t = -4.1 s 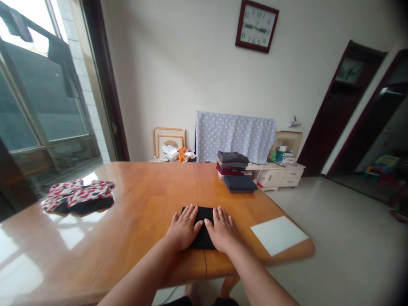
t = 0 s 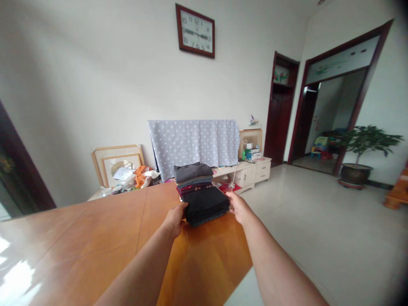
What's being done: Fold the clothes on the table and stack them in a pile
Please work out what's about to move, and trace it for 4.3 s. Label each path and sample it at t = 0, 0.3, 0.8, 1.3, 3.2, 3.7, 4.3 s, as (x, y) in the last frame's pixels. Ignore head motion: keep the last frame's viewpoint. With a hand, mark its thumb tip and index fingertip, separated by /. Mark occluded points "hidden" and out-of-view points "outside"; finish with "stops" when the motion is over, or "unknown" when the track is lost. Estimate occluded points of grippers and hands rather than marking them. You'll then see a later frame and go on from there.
left hand: (189, 203)/(189, 207) (192, 203)/(190, 204) (190, 204)/(188, 207) (202, 204)/(204, 197) (204, 212)/(191, 197) (202, 224)/(202, 206) (200, 225)/(201, 207)
right hand: (227, 194)/(223, 196) (225, 198)/(224, 194) (224, 198)/(224, 196) (225, 200)/(224, 198) (223, 194)/(222, 201) (225, 193)/(222, 197) (221, 201)/(218, 196)

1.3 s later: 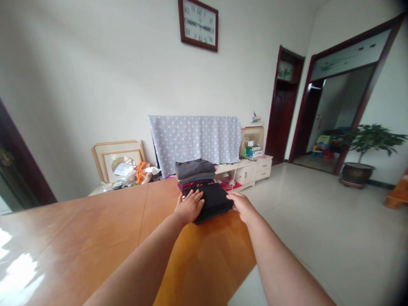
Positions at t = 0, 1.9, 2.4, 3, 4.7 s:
left hand: (204, 200)/(206, 193) (206, 209)/(193, 194) (204, 221)/(204, 203) (203, 222)/(203, 204) (210, 220)/(210, 199)

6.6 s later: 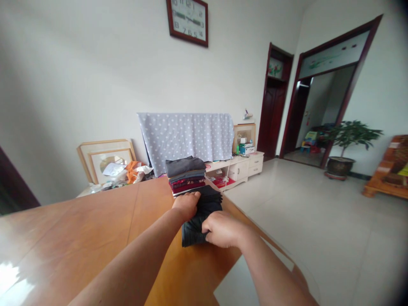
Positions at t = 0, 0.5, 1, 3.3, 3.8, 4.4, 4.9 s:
black folded garment: (205, 201) (204, 203) (200, 202) (189, 206) (195, 201) (199, 203) (199, 204)
dark gray heathered garment: (197, 232) (201, 255) stops
left hand: (194, 207)/(199, 201) (193, 209)/(199, 199) (190, 202)/(195, 195) (155, 207)/(184, 204) (183, 199)/(181, 195) stops
right hand: (211, 238)/(208, 241) (205, 234)/(207, 240) (208, 210)/(204, 212) unknown

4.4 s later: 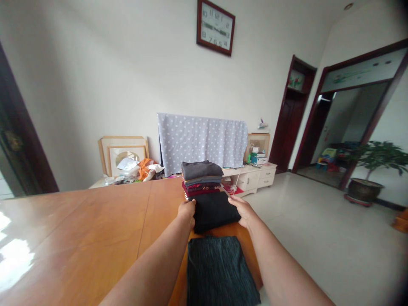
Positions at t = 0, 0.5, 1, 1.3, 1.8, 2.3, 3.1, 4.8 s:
left hand: (197, 200)/(196, 200) (198, 203)/(194, 201) (198, 202)/(193, 202) (195, 204)/(191, 203) (196, 199)/(195, 197) (213, 210)/(211, 204) (193, 203)/(195, 200) (185, 243)/(188, 239)
right hand: (228, 200)/(230, 195) (228, 198)/(224, 200) (230, 197)/(233, 189) (233, 195)/(231, 193) (222, 201)/(219, 198) (225, 199)/(223, 195) (233, 197)/(229, 195) unknown

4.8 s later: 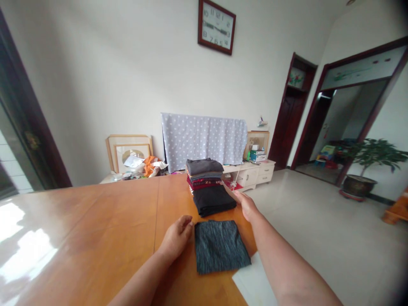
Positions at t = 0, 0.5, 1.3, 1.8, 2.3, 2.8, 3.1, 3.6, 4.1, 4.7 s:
dark gray heathered garment: (221, 245) (215, 245) outside outside outside outside outside outside outside outside
left hand: (193, 223)/(195, 221) (200, 279)/(201, 257) outside outside outside outside outside outside outside outside

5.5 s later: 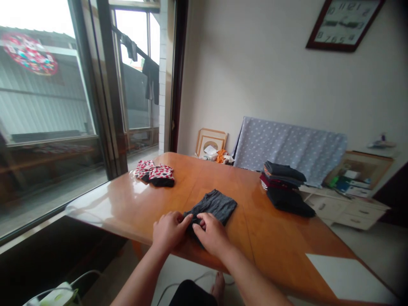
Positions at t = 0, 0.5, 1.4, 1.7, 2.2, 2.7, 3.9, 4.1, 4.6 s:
dark gray heathered garment: (209, 214) (207, 214) (228, 229) (230, 231) (233, 232) (228, 231) (227, 218) stops
left hand: (189, 216)/(183, 224) (207, 228)/(208, 227) (220, 241)/(211, 231) (236, 274)/(235, 242) (230, 244)/(229, 233) (213, 197)/(216, 193) (208, 183)/(207, 181) (216, 193)/(214, 188) (212, 189)/(211, 188)
right hand: (198, 224)/(198, 217) (206, 216)/(207, 218) (257, 253)/(259, 240) (259, 261)/(257, 244) (270, 240)/(265, 242) (258, 220)/(259, 205) (257, 199)/(259, 196) (257, 200)/(259, 196) (260, 201)/(262, 197)

